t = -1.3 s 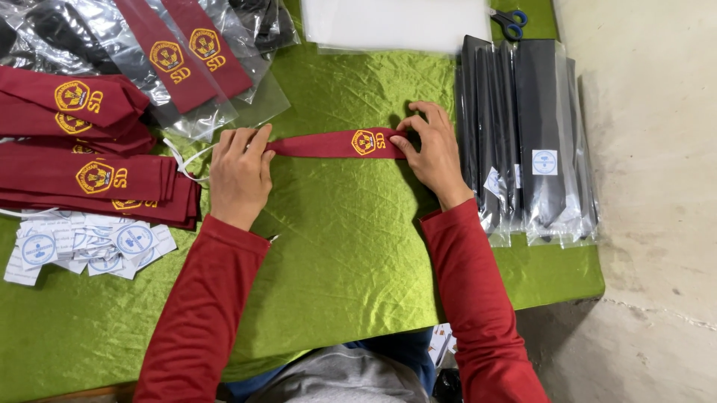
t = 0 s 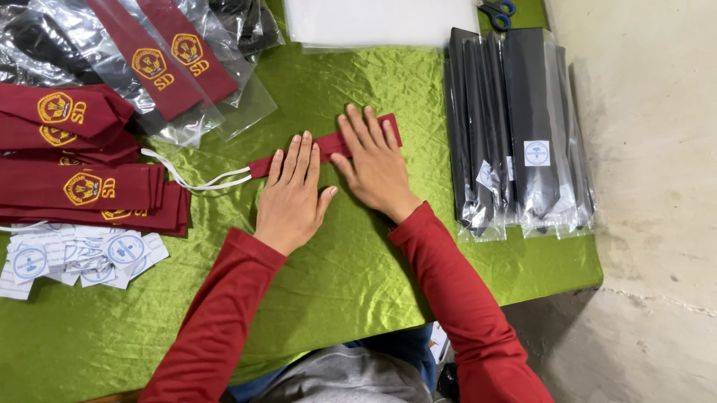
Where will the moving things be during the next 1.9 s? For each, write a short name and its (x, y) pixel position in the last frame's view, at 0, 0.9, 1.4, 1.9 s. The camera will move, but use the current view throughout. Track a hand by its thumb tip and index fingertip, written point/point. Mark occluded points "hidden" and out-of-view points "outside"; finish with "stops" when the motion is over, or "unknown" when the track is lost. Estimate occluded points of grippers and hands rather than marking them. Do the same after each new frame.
left hand: (334, 189)/(315, 147) (325, 191)/(301, 149) (290, 190)/(253, 156) (264, 166)/(252, 162)
right hand: (332, 156)/(340, 119) (381, 132)/(387, 104) (411, 126)/(412, 105) (387, 122)/(395, 122)

